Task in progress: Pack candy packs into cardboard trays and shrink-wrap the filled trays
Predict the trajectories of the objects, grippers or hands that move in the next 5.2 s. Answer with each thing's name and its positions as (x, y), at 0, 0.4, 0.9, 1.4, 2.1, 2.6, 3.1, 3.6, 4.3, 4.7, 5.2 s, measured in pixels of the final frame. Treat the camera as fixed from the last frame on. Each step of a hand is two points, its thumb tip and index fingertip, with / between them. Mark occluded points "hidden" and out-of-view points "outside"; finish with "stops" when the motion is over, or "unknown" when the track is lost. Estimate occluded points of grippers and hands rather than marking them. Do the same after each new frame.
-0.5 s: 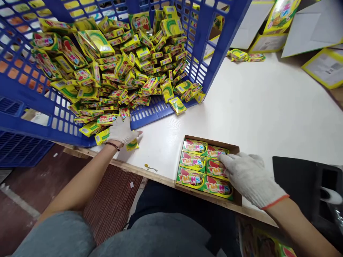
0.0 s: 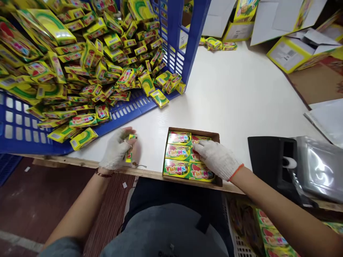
yellow-green candy pack: (130, 148) (183, 136) (205, 133) (205, 137) (213, 139) (212, 139) (205, 142) stops
yellow-green candy pack: (160, 99) (160, 99) (160, 99) (160, 99) (160, 99) (160, 99) (160, 99) (160, 99) (160, 91) (179, 155) (167, 174)
yellow-green candy pack: (103, 113) (103, 113) (103, 113) (103, 113) (103, 113) (103, 113) (103, 113) (103, 113) (103, 113) (103, 113) (112, 114)
left hand: (137, 139)/(133, 130) (186, 135)/(183, 125) (208, 136)/(204, 129) (192, 148)/(193, 145) (209, 142)/(212, 134) (208, 145)/(212, 142) (203, 150)/(213, 144) (196, 164)/(199, 141) (158, 97)/(159, 96) (173, 140)/(175, 137) (116, 121)/(112, 117)
right hand: (201, 153)/(196, 154) (187, 145)/(189, 132) (213, 133)/(207, 118) (214, 134)/(210, 132) (222, 133)/(212, 128) (221, 150)/(215, 131) (219, 152)/(211, 138) (219, 148)/(212, 131) (184, 169)/(181, 149) (189, 148)/(185, 143) (176, 170)/(173, 168)

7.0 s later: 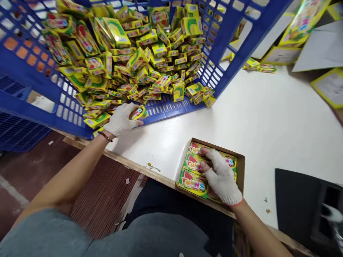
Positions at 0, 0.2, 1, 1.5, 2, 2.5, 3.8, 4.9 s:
yellow-green candy pack: (139, 113) (203, 142) (198, 148) stops
yellow-green candy pack: (99, 132) (99, 132) (111, 130) (171, 159) (189, 188) (186, 195) (192, 178) (192, 178)
left hand: (144, 121)/(139, 109) (200, 146)/(206, 131) (118, 137)/(112, 131) (172, 168)/(179, 153) (180, 195)/(184, 186) (179, 207)/(186, 194) (174, 122)/(175, 115) (168, 97)/(169, 86)
right hand: (203, 162)/(201, 151) (224, 151)/(224, 140) (201, 159)/(195, 147) (200, 155)/(202, 155) (208, 159)/(205, 155) (203, 159)/(193, 149) (219, 184)/(215, 184) (229, 173)/(225, 171)

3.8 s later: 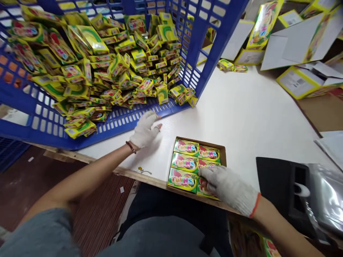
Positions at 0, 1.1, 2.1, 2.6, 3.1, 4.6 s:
yellow-green candy pack: hidden (150, 94) (189, 145) (183, 146) (183, 146) hidden
yellow-green candy pack: (162, 94) (162, 94) (162, 94) (162, 92) hidden (194, 144)
left hand: (159, 126)/(160, 119) (152, 102)/(152, 92) (188, 132)/(195, 127) (163, 96)/(158, 86) unknown
right hand: (206, 180)/(203, 181) (215, 169)/(211, 167) (218, 146)/(211, 143) (207, 153)/(204, 141) (194, 168)/(197, 150) (196, 144)/(192, 137)

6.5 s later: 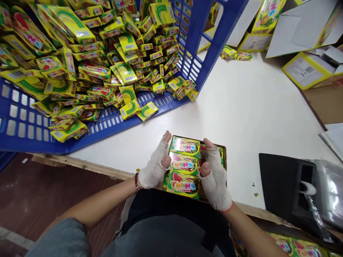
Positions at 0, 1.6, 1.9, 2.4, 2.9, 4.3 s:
yellow-green candy pack: (147, 111) hidden (191, 133) (208, 162) stops
yellow-green candy pack: hidden (136, 96) (136, 96) (136, 96) (133, 94) (209, 146)
right hand: (199, 161)/(201, 139) (208, 175)/(208, 179) (200, 177)/(200, 177) (220, 156)/(210, 154) (206, 163)/(202, 158) (213, 142)/(205, 140)

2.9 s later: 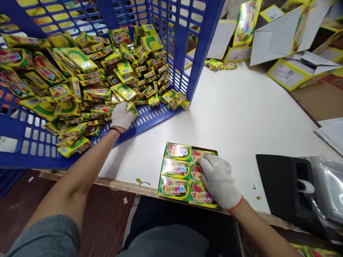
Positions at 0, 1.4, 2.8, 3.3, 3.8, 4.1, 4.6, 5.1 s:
yellow-green candy pack: (131, 110) (202, 151) stops
clear plastic cover: (329, 189) (329, 189) (329, 189) outside outside outside (200, 171) (199, 163)
left hand: (136, 109)/(130, 108) (198, 156)/(199, 145) (193, 181)/(198, 166) (195, 181)/(199, 166) (194, 181)/(197, 167) (197, 185)/(201, 167) (186, 144)/(189, 123) (185, 152)/(185, 132)
right hand: (203, 168)/(198, 163) (206, 148)/(200, 146) unknown

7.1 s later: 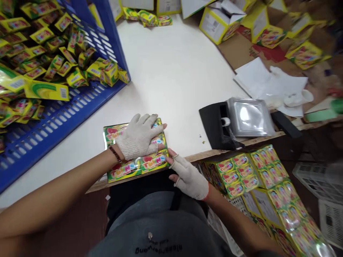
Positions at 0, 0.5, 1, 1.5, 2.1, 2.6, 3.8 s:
cardboard tray: (136, 150) (136, 150) (136, 150) (136, 150) (136, 150) (138, 145) (143, 118)
clear plastic cover: (136, 150) (136, 150) (136, 150) (136, 150) (136, 150) (137, 145) (143, 117)
strip of clear tape: hidden (233, 137) (236, 149) (172, 139) (165, 137) hidden hidden
left hand: (163, 146)/(164, 127) (163, 141)/(163, 126) (164, 141)/(164, 125) (164, 152)/(164, 126) (161, 142)/(163, 126) (121, 157)/(113, 138) (151, 143)/(146, 151)
right hand: (174, 171)/(170, 154) (238, 138)/(238, 143) (236, 154)/(242, 161) (174, 143)/(184, 144) (164, 141)/(163, 134) (163, 160)/(147, 155) (242, 148)/(246, 156)

